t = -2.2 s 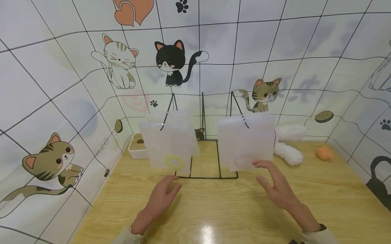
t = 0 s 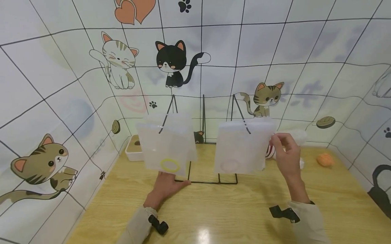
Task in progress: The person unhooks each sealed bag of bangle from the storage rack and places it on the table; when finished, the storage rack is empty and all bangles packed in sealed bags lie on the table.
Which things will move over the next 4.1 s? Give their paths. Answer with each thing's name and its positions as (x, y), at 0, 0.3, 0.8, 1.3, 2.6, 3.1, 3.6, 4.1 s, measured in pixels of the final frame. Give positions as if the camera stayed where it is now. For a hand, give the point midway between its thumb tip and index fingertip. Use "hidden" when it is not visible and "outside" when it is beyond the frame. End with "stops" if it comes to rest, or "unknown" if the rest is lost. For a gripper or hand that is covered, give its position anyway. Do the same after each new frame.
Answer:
sealed bag with pink bangle: (243, 148) (243, 147) (246, 150) (246, 153) (247, 158) (253, 164) (260, 170) (291, 186)
right hand: (276, 137) (275, 138) (273, 136) (270, 140) (280, 144) (285, 145) (296, 151) (326, 162)

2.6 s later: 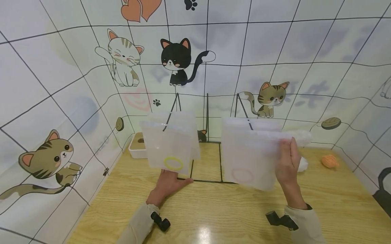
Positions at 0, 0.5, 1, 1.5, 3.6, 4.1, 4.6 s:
sealed bag with pink bangle: (252, 158) (257, 164) (263, 170) (295, 187) hidden (331, 212) (326, 213)
right hand: (285, 144) (290, 145) (301, 152) (331, 163) unknown

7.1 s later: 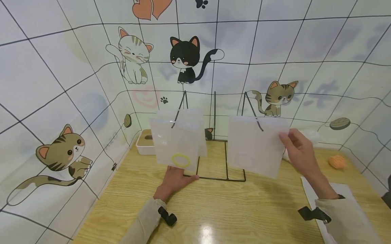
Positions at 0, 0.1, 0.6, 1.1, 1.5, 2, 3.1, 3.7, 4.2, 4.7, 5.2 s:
sealed bag with pale bangle: (257, 146) (257, 146) (262, 150) (267, 155) (272, 160) (278, 175) (291, 208) (285, 211) (282, 210) (283, 207) (284, 207)
right hand: (284, 138) (284, 137) (287, 135) (291, 137) (298, 142) (305, 155) (306, 174) (302, 184) (297, 183) stops

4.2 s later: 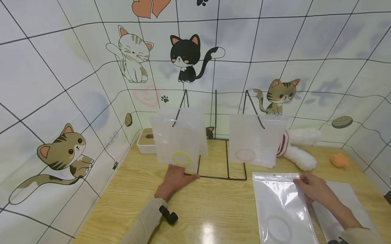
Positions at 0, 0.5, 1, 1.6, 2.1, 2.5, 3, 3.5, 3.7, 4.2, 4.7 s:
sealed bag with pink bangle: (257, 140) (257, 140) (257, 140) (257, 140) (257, 140) (256, 141) (257, 143) (262, 150) (263, 152) (265, 156) (255, 173)
right hand: (298, 182) (300, 182) (299, 182) (298, 160) (292, 134) (286, 130) (285, 130) (288, 132) (289, 133) (293, 139) (281, 153)

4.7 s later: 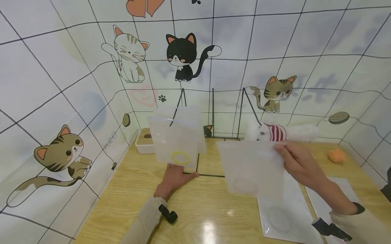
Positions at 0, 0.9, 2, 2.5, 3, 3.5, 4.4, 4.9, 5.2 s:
sealed bag with pink bangle: (253, 170) (232, 193) (233, 215) (232, 222) stops
right hand: (278, 151) (258, 169) (250, 188) (251, 198) (252, 199) (250, 198) (248, 192) (239, 172) (238, 168)

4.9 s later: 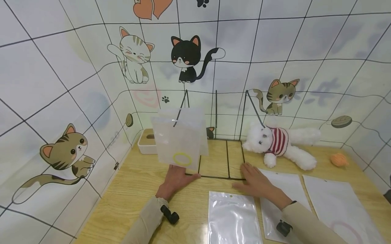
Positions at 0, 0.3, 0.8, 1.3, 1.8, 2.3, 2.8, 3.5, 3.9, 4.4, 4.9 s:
sealed bag with yellow bangle: (176, 143) (176, 143) (176, 143) (176, 143) (176, 143) (178, 142) (181, 143) (181, 146) (180, 150) (176, 155) (175, 179)
left hand: (198, 166) (199, 165) (198, 165) (183, 173) (155, 161) (153, 131) (160, 124) (160, 128) (157, 128) (149, 131) (161, 149)

